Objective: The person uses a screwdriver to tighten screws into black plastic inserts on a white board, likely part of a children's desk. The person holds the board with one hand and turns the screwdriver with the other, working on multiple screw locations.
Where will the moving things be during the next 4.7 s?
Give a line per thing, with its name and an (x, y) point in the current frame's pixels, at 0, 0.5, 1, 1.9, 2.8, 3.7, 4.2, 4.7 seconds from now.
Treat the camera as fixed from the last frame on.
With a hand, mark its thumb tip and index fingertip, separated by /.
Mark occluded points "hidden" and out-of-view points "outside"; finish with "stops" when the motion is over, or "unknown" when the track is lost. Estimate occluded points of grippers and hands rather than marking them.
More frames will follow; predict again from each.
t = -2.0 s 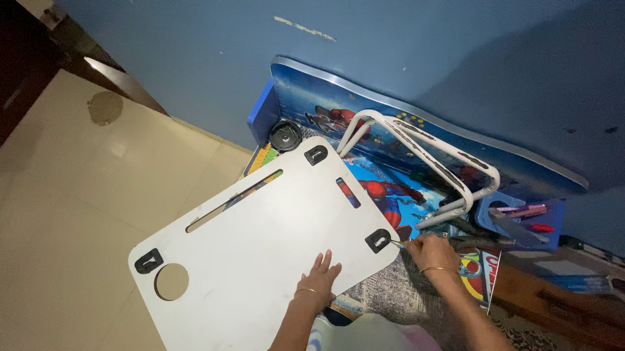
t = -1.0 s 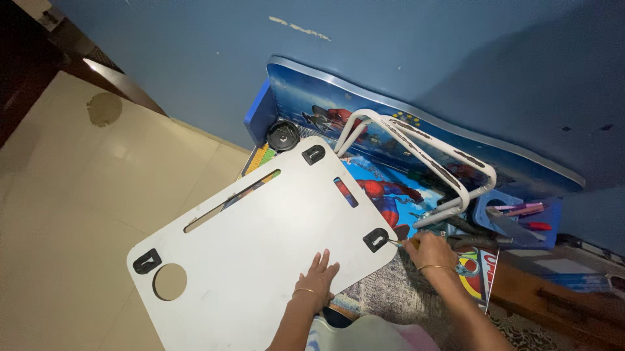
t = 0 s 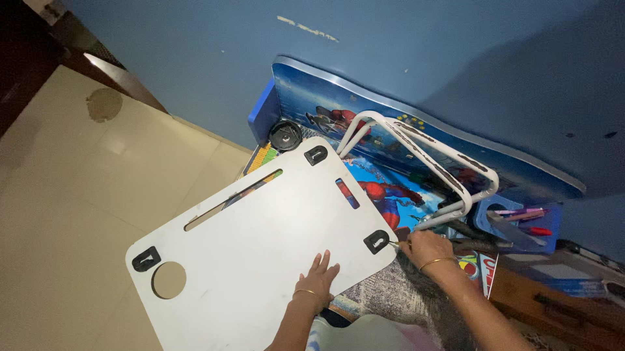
right hand: (402, 246)/(412, 244) (405, 247)/(409, 244) (404, 248)/(410, 236) (394, 243)/(406, 239) (404, 242)/(405, 232) (398, 243)/(404, 233) (396, 246)/(404, 236) (410, 250)/(406, 243)

